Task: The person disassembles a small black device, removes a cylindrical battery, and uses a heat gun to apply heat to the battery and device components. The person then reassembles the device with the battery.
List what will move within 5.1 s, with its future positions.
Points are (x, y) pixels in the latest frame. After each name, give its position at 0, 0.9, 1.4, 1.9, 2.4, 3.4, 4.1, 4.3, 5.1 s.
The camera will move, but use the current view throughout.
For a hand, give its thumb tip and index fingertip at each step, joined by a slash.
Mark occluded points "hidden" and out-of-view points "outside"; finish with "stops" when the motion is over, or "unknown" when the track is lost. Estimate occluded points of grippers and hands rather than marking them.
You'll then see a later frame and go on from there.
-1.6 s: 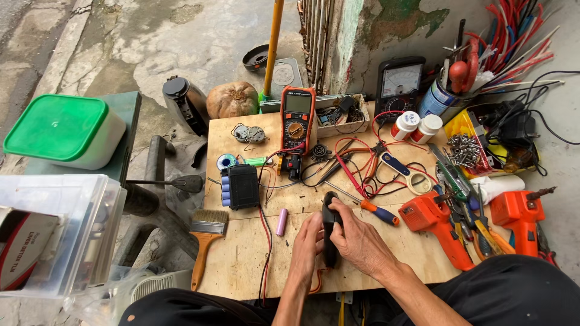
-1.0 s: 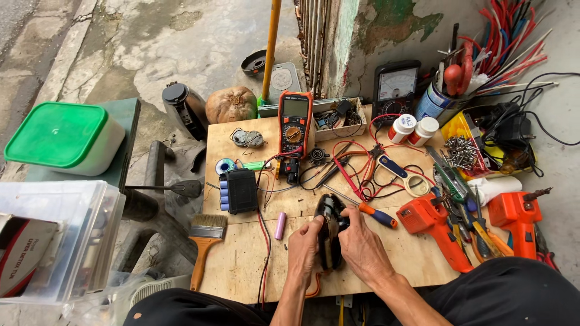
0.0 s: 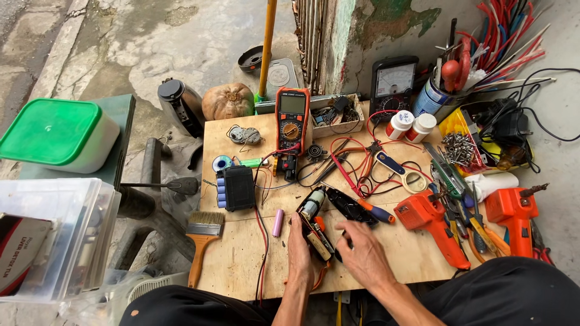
black electric screwdriver body with motor and orange trigger: (313, 225) (306, 229) (305, 245) (299, 245) (289, 244) (286, 232) (292, 231) stops
black plastic casing half: (351, 209) (345, 220) stops
short orange cord: (321, 277) (319, 295) (314, 305) (311, 312) stops
left hand: (293, 215)/(299, 211) (287, 213)/(310, 233) (290, 216)/(318, 233) (288, 212)/(318, 230) (279, 215)/(310, 229) (270, 227)/(282, 210) (288, 235)/(303, 226) (287, 234)/(303, 226) (289, 237)/(295, 233)
right hand: (342, 237)/(336, 223) (314, 278)/(314, 271) (316, 302)/(308, 300) (311, 278)/(312, 276) (331, 243)/(320, 230) (346, 246)/(345, 228) (332, 249)/(336, 237) (332, 247)/(337, 240) (334, 252)/(339, 241)

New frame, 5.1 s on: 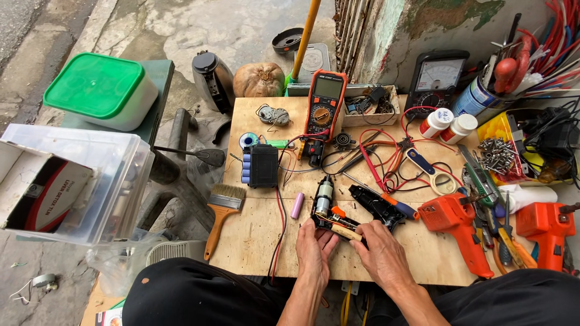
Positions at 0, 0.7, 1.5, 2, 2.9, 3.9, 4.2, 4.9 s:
black electric screwdriver body with motor and orange trigger: (326, 213) (324, 214) (325, 212) (266, 210) stops
pink cylindrical battery: (297, 206) (297, 206) (296, 200) (322, 199) (309, 203) (315, 205) stops
left hand: (308, 222)/(315, 219) (308, 221)/(314, 222) (300, 206)/(292, 199) (318, 201)/(323, 194) (298, 204)/(297, 189) (318, 215)/(311, 195) (312, 211)/(308, 197) (306, 209)/(306, 197)
right hand: (352, 243)/(359, 233) (355, 235)/(354, 236) (357, 237)/(357, 232) (338, 193)/(331, 182) (324, 207)/(322, 205) (335, 200)/(330, 194) (337, 201)/(332, 191) (334, 205)/(329, 193)

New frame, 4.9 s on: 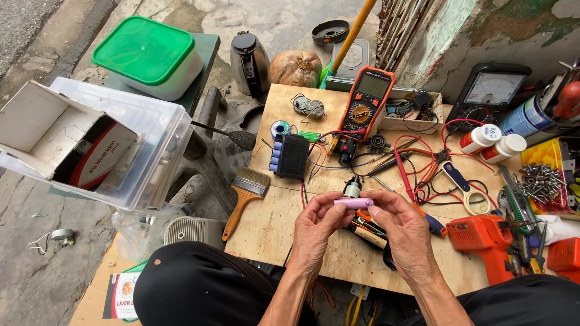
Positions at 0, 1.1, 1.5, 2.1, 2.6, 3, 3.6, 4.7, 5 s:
right hand: (372, 209)/(367, 195) (372, 210)/(371, 194) (372, 211)/(371, 196) (371, 212)/(371, 194) (364, 221)/(367, 201) (361, 222)/(363, 202) (362, 220)/(364, 203) (359, 221)/(361, 206) (355, 222)/(355, 209)

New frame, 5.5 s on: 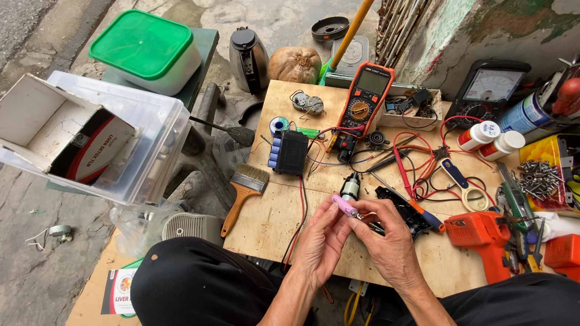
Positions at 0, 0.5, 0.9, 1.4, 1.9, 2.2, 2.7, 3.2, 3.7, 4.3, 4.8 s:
black electric screwdriver body with motor and orange trigger: (350, 191) (350, 191) (350, 191) (350, 191) (350, 191) (350, 191) (365, 204) (360, 208) (353, 209) (346, 206) (346, 206)
pink cylindrical battery: (345, 206) (343, 204) (342, 204) (341, 203) (322, 209) (323, 215) stops
beige cylindrical battery: (367, 232) (367, 232) (367, 232) (367, 232) (367, 232) (367, 232) (377, 230) (379, 234) (381, 238) (368, 225) (368, 228)
left hand: (336, 205)/(337, 197) (335, 204)/(339, 189) (336, 203)/(341, 189) (336, 205)/(342, 189) (324, 205)/(323, 199) (326, 214)/(322, 204) (354, 233)/(354, 224) (364, 231)/(359, 227) (366, 236)/(360, 228) (365, 232)/(354, 225) (365, 233)/(353, 226)
right hand: (351, 221)/(351, 204) (349, 225)/(351, 209) (349, 224)/(349, 211) (351, 226)/(351, 210) (380, 220)/(374, 211) (390, 242)/(386, 237) (379, 244)/(384, 235) (376, 246)/(375, 239) (380, 249)/(373, 238) (442, 258)/(443, 237) (483, 260)/(502, 252)

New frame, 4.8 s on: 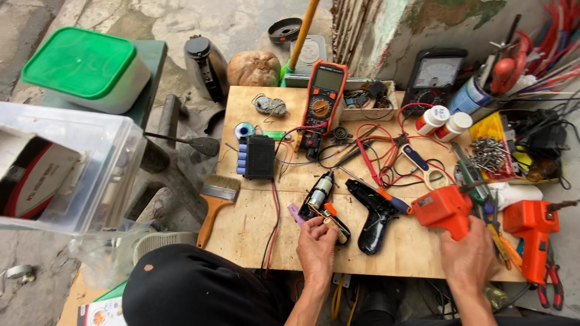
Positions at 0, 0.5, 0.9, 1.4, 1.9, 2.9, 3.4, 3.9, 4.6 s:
orange soldering gun: (442, 209) (430, 233) (396, 240) (403, 257) (396, 255) (394, 255) (394, 256) (392, 257) (390, 259)
right hand: (444, 235)/(460, 225) (391, 246)/(390, 225) (370, 256)/(374, 276) (367, 269)/(371, 273) (367, 266)/(378, 288) (365, 267)/(376, 285) (367, 270)/(374, 280) (364, 269)/(373, 275) (362, 269)/(375, 262)

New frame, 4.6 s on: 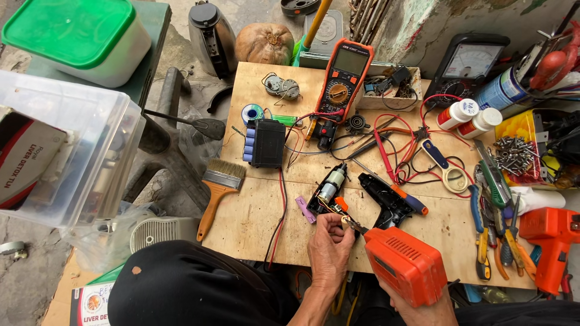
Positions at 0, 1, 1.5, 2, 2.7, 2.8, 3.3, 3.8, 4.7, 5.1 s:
orange soldering gun: (406, 264) (405, 264) (414, 263) (428, 260) (432, 277) (431, 279) (421, 274) stops
left hand: (349, 231)/(342, 221) (351, 231)/(347, 219) (351, 229)/(351, 218) (348, 230)/(345, 219) (331, 224)/(324, 223) stops
right hand: (377, 274)/(389, 266) (377, 272)/(386, 261) (382, 270)/(388, 281) (391, 267)/(400, 296) (392, 280)/(399, 314) (392, 282)/(386, 292) (384, 276)/(386, 298) stops

